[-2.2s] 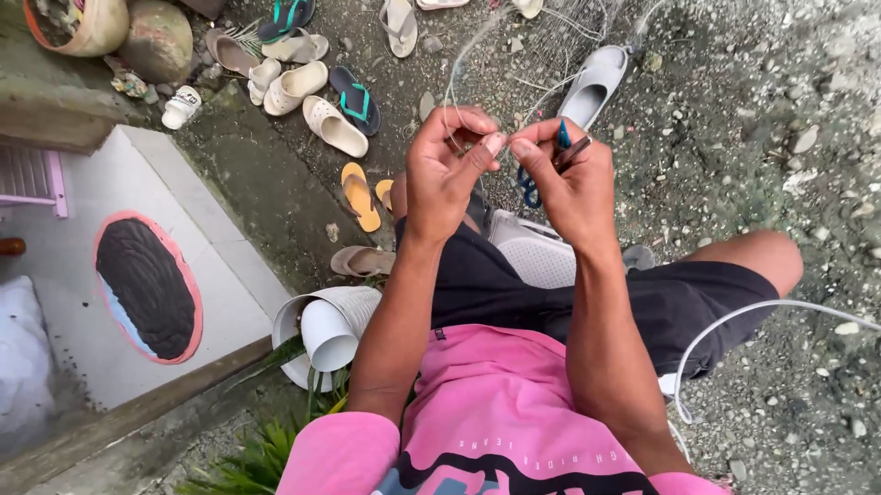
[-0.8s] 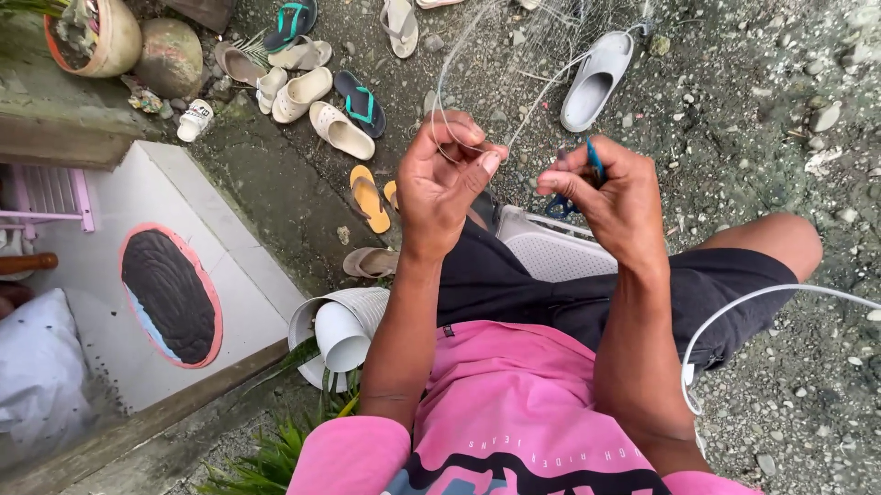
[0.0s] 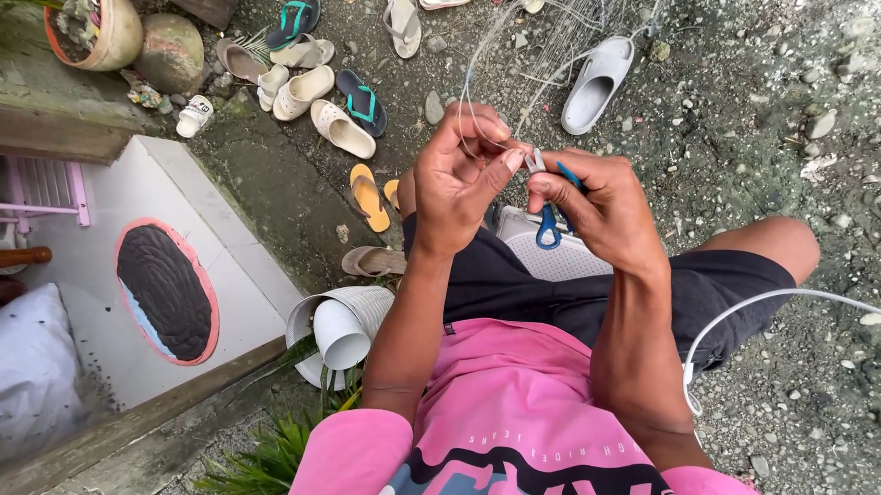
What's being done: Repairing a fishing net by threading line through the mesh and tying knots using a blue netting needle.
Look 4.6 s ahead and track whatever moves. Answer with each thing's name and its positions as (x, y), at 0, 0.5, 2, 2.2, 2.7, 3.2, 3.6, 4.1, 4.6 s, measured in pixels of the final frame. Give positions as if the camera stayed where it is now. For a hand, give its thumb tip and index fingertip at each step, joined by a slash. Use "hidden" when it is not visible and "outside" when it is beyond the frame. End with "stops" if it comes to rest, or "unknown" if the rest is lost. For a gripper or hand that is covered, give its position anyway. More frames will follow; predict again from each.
blue-handled scissors: (545, 209) (563, 207) (544, 166) (542, 161) (571, 192) (567, 199) (574, 197) stops
blue netting needle: (570, 177) (584, 168) (574, 175) (569, 170) (596, 167) (591, 147) (588, 146) (586, 147) (580, 144)
white fishing net with edge cord: (540, 55) (560, 43) (584, 34) (582, 33) (554, 39) (558, 46) (565, 36) (570, 34) (572, 27)
right hand: (534, 181)/(518, 170) (543, 168)/(529, 178) (538, 174)/(527, 163) (538, 166)/(523, 157) (545, 170)/(545, 167) (535, 163)/(529, 154) (536, 160)/(527, 156) (542, 154)/(528, 150) (539, 154)/(524, 144)

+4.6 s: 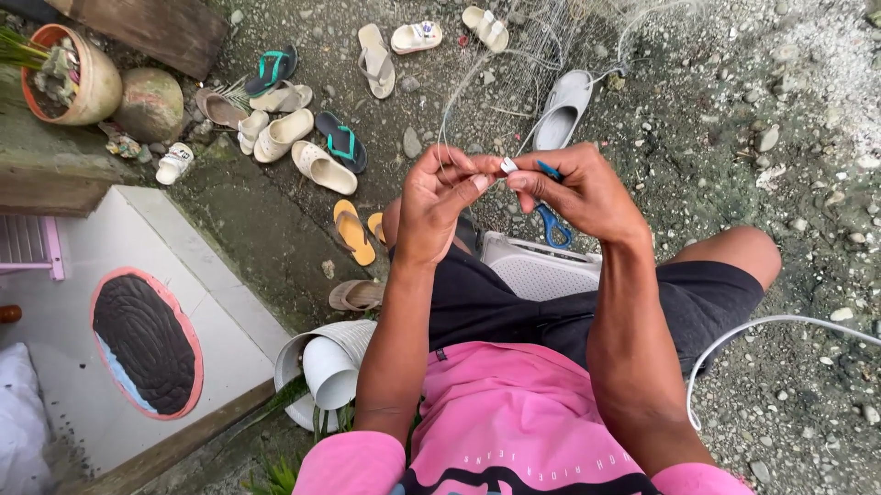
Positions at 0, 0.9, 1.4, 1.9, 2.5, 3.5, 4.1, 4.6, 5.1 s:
blue-handled scissors: (548, 217) (542, 225) (565, 223) hidden hidden hidden hidden hidden hidden
blue netting needle: (548, 170) (556, 183) (579, 176) (513, 267) (575, 134) (641, 176) (637, 180) (672, 190) (683, 194)
white fishing net with edge cord: (530, 69) (517, 87) (534, 81) (525, 93) (565, 39) (618, 52) (619, 64) (653, 75) (662, 106)
left hand: (488, 178)/(470, 166) (495, 183)/(486, 178) (489, 167)/(470, 159) (427, 141)/(400, 129) (423, 146)/(408, 133) (531, 137)/(539, 132) (520, 147)/(520, 145) (566, 172)/(558, 162) (588, 183)/(579, 157)
right hand: (512, 181)/(497, 173) (505, 194)/(505, 195) (537, 170)/(534, 188) (516, 289)/(516, 281) (541, 112)/(537, 107) (600, 152)/(606, 147) (609, 162)/(613, 156) (620, 188)/(648, 168) (622, 190)/(632, 171)

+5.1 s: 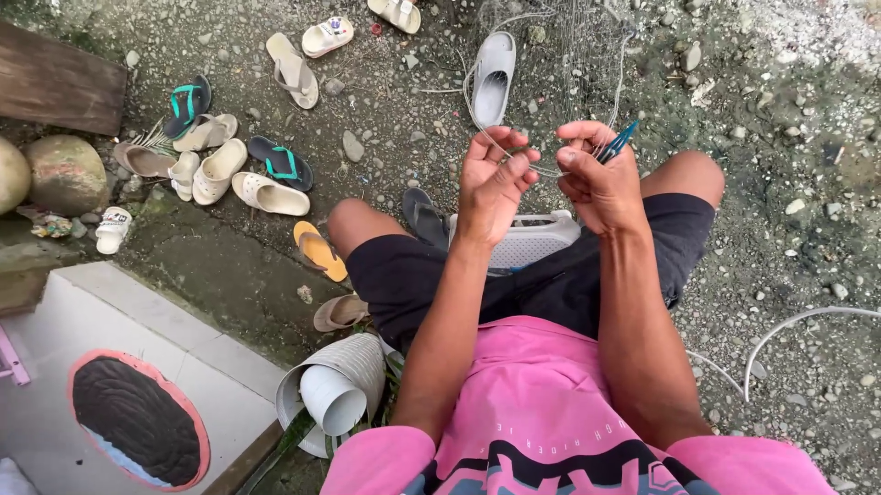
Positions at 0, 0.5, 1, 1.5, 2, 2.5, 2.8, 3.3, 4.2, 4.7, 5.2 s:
blue netting needle: (614, 144) (606, 151) (614, 148) (611, 148) (609, 154) (648, 156) (653, 156) (650, 154) (651, 149) (655, 151) (642, 150)
white fishing net with edge cord: (571, 62) (554, 28) (582, 53) (578, 64) (579, 49) (604, 61) (606, 60) (611, 51) (608, 52) (610, 51) (610, 58)
left hand: (521, 156)/(507, 132) (505, 141)/(499, 134) (530, 181)/(524, 147) (520, 152)/(516, 147) (519, 155)/(512, 152) (572, 158)/(570, 135) (578, 168)/(596, 113) (569, 121)/(593, 109) (565, 131)/(570, 113) (569, 122)/(578, 114) (579, 163)/(580, 123)
right hand: (556, 155)/(562, 133) (548, 165)/(554, 139) (560, 164)/(571, 129) (554, 165)/(565, 126) (562, 170)/(584, 146) (608, 175)/(628, 150) (614, 180)/(636, 154) (605, 176)/(623, 149) (602, 167)/(618, 138) (603, 168)/(621, 138) (586, 168)/(602, 135)

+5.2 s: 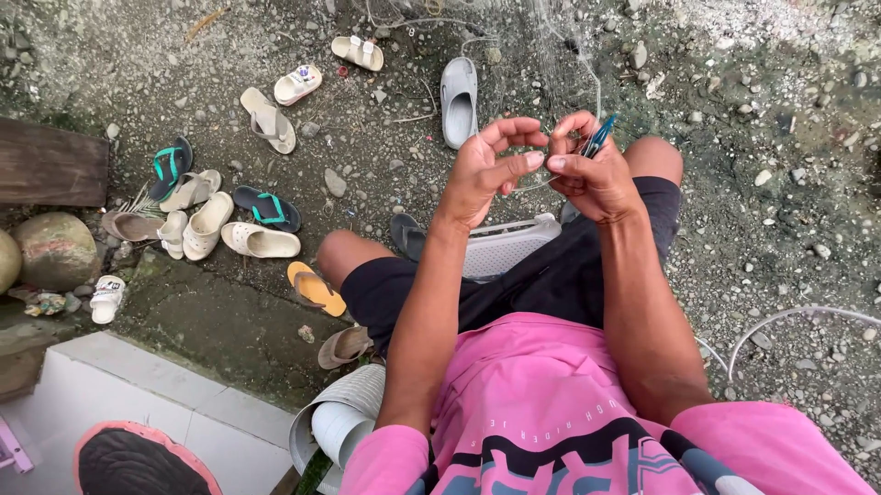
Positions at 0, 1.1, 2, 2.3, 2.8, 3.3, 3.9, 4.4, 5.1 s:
blue netting needle: (596, 139) (586, 136) (563, 136) (557, 138) (543, 118) (560, 98) (593, 62) (533, 108) (471, 155)
white fishing net with edge cord: (551, 62) outside outside outside outside outside outside outside outside
left hand: (540, 158)/(536, 124) (501, 159)/(494, 142) (493, 170)/(466, 151) (480, 168)/(457, 149) (430, 155)/(436, 155) (488, 181)/(457, 145) (461, 162)/(433, 156) (473, 184)/(458, 128) (435, 172)/(407, 159)
right hand: (549, 163)/(558, 131) (538, 162)/(545, 127) (517, 160)/(521, 122) (510, 165)/(513, 126) (532, 116)/(509, 118) (462, 135)/(429, 114) (586, 63)/(538, 57) (444, 144)/(426, 123) (448, 178)/(452, 163)

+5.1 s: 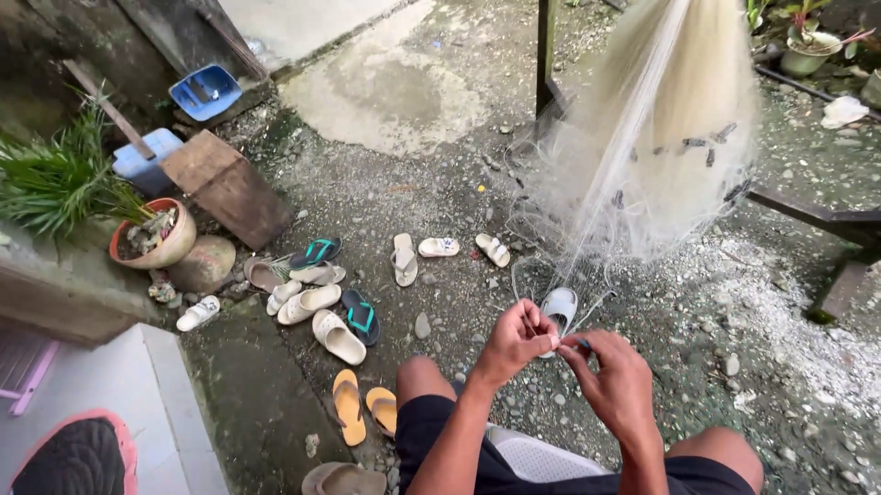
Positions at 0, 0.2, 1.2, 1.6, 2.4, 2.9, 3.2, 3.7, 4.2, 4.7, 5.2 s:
blue netting needle: (584, 345) (594, 345) (619, 357) (633, 361) (640, 358) (608, 359) (626, 357) (591, 329) (660, 347) (596, 333) (588, 315)
white fishing net with edge cord: (626, 158) (630, 155) (580, 256) (582, 255) (576, 260) (572, 269) (571, 271) (565, 272) (560, 278) (568, 275) (567, 267)
left hand: (555, 341)/(536, 323) (554, 341)/(535, 323) (584, 349)/(551, 321) (564, 321)/(537, 315) (562, 320)/(535, 315) (565, 321)/(540, 320) (543, 314)/(542, 320) (533, 315)/(539, 317) (538, 318)/(543, 320) (546, 328)/(552, 323) (540, 320)/(546, 320)
right hand: (560, 352)/(565, 344) (567, 347)/(571, 341) (577, 338)/(582, 332) (585, 342)/(591, 339) (596, 334)/(606, 320) (572, 331)/(577, 327) (596, 329)/(593, 331) (563, 317)/(561, 321) (628, 333)/(634, 334) (559, 323)/(562, 329) (594, 323)/(585, 317)

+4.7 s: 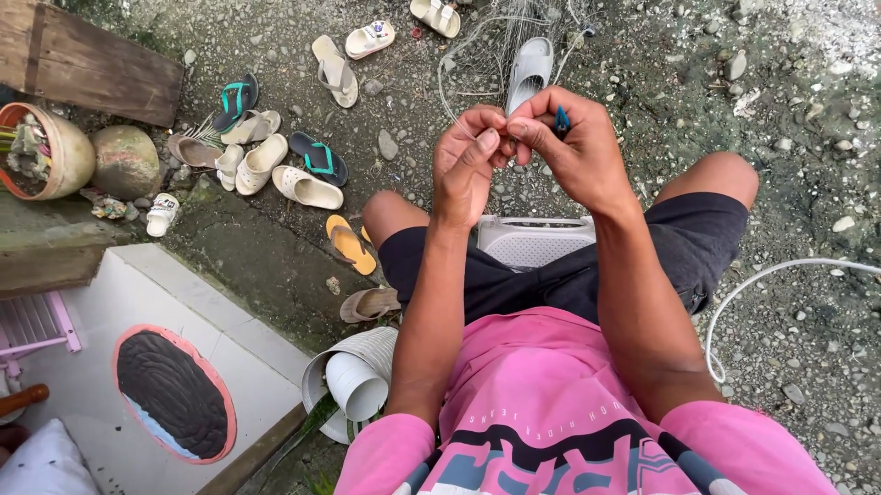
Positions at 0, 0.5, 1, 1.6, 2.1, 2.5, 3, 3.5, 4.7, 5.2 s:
blue netting needle: (560, 122) (547, 97) (504, 119) (455, 214) (519, 145) (511, 113) (688, 124) (535, 169) (513, 86) (530, 92)
white fishing net with edge cord: (507, 41) (506, 27) outside outside outside (504, 2) (493, 10) (478, 17) (465, 10) (483, 6)
left hand: (492, 138)/(500, 125) (484, 125)/(493, 121) (488, 128)/(495, 124) (485, 120)/(496, 125) (485, 103)/(494, 101) (488, 106)/(503, 102) (480, 109)/(493, 109) (468, 114)/(475, 125) (428, 123)/(439, 122) (464, 126)/(453, 128)
right hand: (508, 124)/(514, 131) (555, 108)/(544, 100) (512, 114)/(517, 113) (480, 308)/(432, 284) (508, 136)/(534, 73) (504, 128)/(520, 83) (709, 143)/(716, 113) (499, 154)/(482, 152) (469, 76)/(474, 76) (479, 101)/(484, 112)

